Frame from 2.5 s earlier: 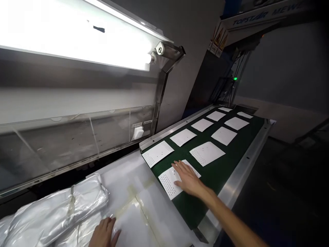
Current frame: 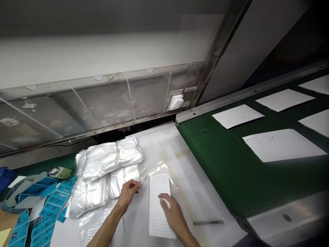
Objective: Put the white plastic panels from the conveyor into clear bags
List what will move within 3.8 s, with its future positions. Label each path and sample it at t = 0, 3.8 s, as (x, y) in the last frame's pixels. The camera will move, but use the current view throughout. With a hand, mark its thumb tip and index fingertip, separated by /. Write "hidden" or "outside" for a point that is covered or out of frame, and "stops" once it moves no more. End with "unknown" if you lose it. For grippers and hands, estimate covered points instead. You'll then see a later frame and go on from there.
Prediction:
white perforated plastic panel: (160, 206) outside
clear plastic bag: (135, 180) outside
left hand: (140, 184)/(139, 188) outside
right hand: (160, 198)/(158, 194) (149, 233)/(148, 225)

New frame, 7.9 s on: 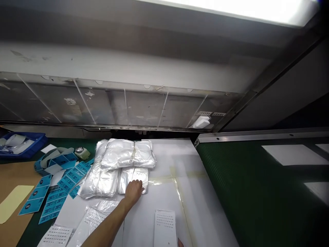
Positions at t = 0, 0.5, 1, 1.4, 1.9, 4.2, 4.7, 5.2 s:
white perforated plastic panel: hidden hidden (166, 233) (166, 223) (162, 204) hidden outside hidden
clear plastic bag: (134, 180) (134, 179) (136, 179) (138, 180) (140, 179) (150, 197) (147, 231) hidden
left hand: (144, 187)/(141, 187) (145, 188)/(143, 187) (144, 185)/(143, 187) (137, 172)/(136, 173) (152, 174)/(151, 175) (138, 215)/(142, 210) (130, 218)/(134, 205) unknown

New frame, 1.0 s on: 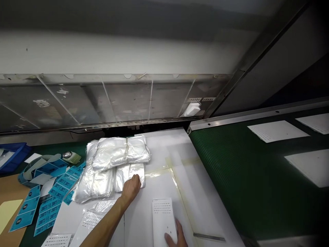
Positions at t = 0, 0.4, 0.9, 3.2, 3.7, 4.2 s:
white perforated plastic panel: (164, 224) (162, 216) (156, 198) hidden outside hidden
clear plastic bag: (131, 176) (133, 176) (134, 176) (143, 193) (142, 228) hidden
left hand: (140, 181)/(139, 183) (130, 169)/(130, 170) (145, 169)/(145, 170) (131, 215)/(136, 207) (123, 219)/(127, 204) unknown
right hand: (169, 227)/(178, 216) (165, 211)/(161, 206) (159, 194)/(155, 189) unknown

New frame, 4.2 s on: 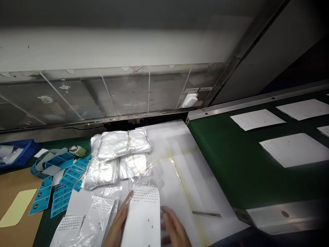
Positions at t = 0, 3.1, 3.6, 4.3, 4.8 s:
white perforated plastic panel: (296, 150) (245, 152) (213, 176) (148, 223) (152, 203)
right hand: (164, 212)/(162, 204) (263, 164)/(257, 162) (262, 117)/(261, 119) (145, 194)/(137, 189) (155, 208)/(157, 195)

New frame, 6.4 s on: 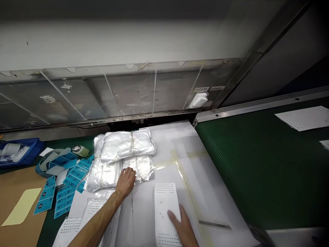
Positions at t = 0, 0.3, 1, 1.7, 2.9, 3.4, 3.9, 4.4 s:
white perforated plastic panel: (167, 215) (166, 215) (171, 214) (170, 210) (168, 175) (160, 172) (174, 188) (165, 194)
left hand: (133, 176)/(135, 175) (141, 176)/(140, 174) (152, 175)/(150, 176) (152, 174)/(151, 176) (149, 171)/(150, 173) (152, 167)/(151, 173) (153, 170)/(150, 173) (142, 162)/(141, 165)
right hand: (172, 209)/(173, 202) (171, 209)/(172, 203) (177, 210)/(177, 203) (175, 205)/(174, 200) (169, 175)/(171, 167) (158, 170)/(157, 167) (176, 181)/(172, 177) (167, 190)/(164, 187)

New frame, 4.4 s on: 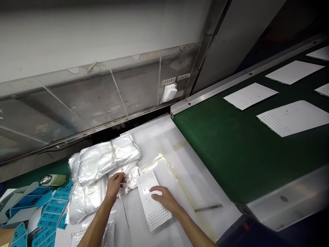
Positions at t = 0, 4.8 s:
white perforated plastic panel: (293, 117) outside
right hand: (154, 195)/(152, 192) (274, 124)/(276, 126)

